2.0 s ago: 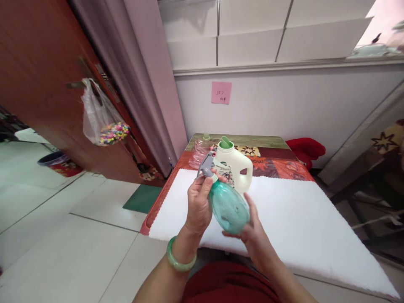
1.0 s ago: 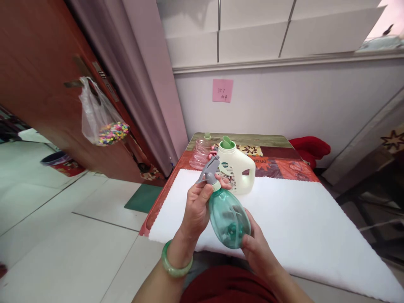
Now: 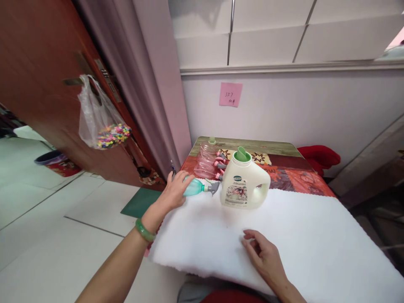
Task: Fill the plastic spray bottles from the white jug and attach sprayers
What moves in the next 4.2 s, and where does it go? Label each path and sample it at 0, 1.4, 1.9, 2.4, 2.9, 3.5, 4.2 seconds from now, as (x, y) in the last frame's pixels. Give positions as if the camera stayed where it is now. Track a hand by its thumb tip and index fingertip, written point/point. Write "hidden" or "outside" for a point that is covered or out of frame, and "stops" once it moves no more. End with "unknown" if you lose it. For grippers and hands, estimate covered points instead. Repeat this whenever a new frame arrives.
teal plastic spray bottle: (193, 188) (194, 182) (198, 183) (201, 184) (203, 180) (206, 174) (204, 170)
grey and pale green trigger sprayer with tube: (213, 188) (213, 190) (213, 190) (214, 189) (215, 185) (217, 177) (216, 173)
left hand: (183, 195)/(195, 178) (198, 182)/(184, 164) (193, 194)/(198, 167) (197, 192)/(207, 168) (200, 185)/(208, 165) (204, 180)/(208, 160) (204, 175)/(197, 162)
right hand: (244, 241)/(244, 235) (244, 239)/(244, 239) (244, 239)/(244, 239) (244, 240)/(244, 239) (244, 239)/(244, 239) (244, 238)/(243, 239) (258, 222)/(256, 216)

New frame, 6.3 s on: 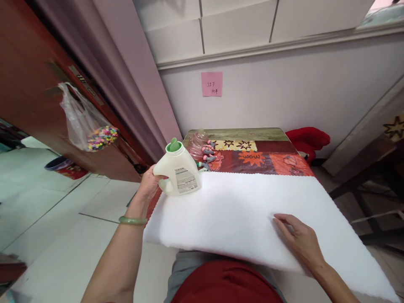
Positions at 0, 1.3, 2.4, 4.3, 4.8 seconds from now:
left hand: (169, 175)/(164, 168) (213, 247)/(207, 210) (216, 249)/(223, 218) unknown
right hand: (277, 221)/(275, 218) (301, 215)/(320, 194) (266, 252)/(255, 223) (221, 172)/(217, 151) (224, 162)/(214, 160)

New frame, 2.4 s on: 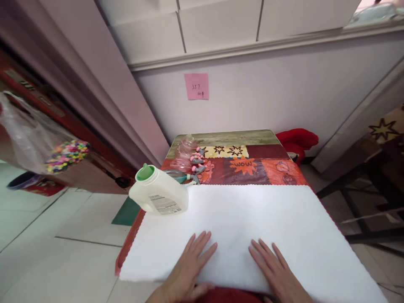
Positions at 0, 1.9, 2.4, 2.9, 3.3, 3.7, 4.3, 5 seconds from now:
right hand: (265, 280)/(251, 248) (208, 221)/(203, 178) (212, 195)/(201, 185) unknown

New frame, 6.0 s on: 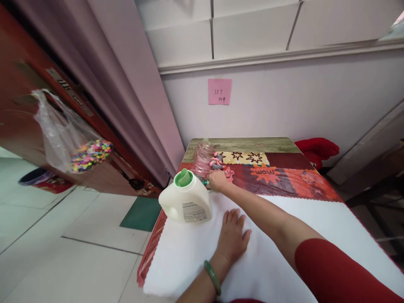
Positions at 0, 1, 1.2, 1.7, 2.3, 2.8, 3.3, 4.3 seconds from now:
teal plastic spray bottle: (205, 183) (257, 199) (269, 213) (306, 289) (296, 277) outside (255, 220) (253, 202)
grey and pale green trigger sprayer with tube: (237, 183) (269, 173) (263, 171) (311, 212) (306, 215) outside (345, 209) (334, 200)
left hand: (247, 232)/(246, 217) (256, 201)/(242, 181) (271, 217)/(246, 191) (286, 272)/(267, 226) (288, 260)/(257, 219) outside/(286, 270) (260, 229)/(242, 205) (258, 209)/(241, 191)
right hand: (209, 184)/(210, 180) (290, 170)/(282, 160) (287, 202)/(277, 178) (294, 210)/(285, 224) (291, 208)/(278, 216) (399, 186)/(348, 200) (340, 213)/(349, 213) (333, 203)/(336, 198)

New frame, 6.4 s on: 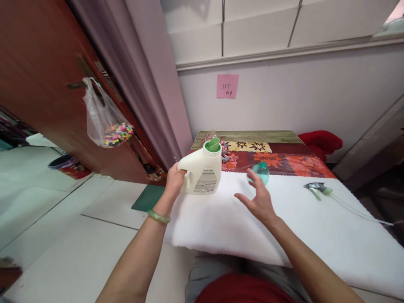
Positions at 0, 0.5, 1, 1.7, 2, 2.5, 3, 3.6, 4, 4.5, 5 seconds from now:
white jug with green spout: (201, 170) (211, 183) (209, 182) (212, 178) (212, 179) (211, 173) (215, 166) stops
left hand: (187, 163)/(185, 161) (193, 175)/(191, 177) (188, 197)/(182, 188) (198, 193)/(188, 181) (204, 197)/(194, 186) (204, 188)/(194, 177) (209, 181)/(196, 167) stops
right hand: (241, 192)/(254, 169) (216, 196)/(213, 179) (223, 194)/(217, 176) (231, 188)/(222, 175) (235, 187)/(223, 175) (250, 169)/(240, 168) (258, 165)/(244, 165) stops

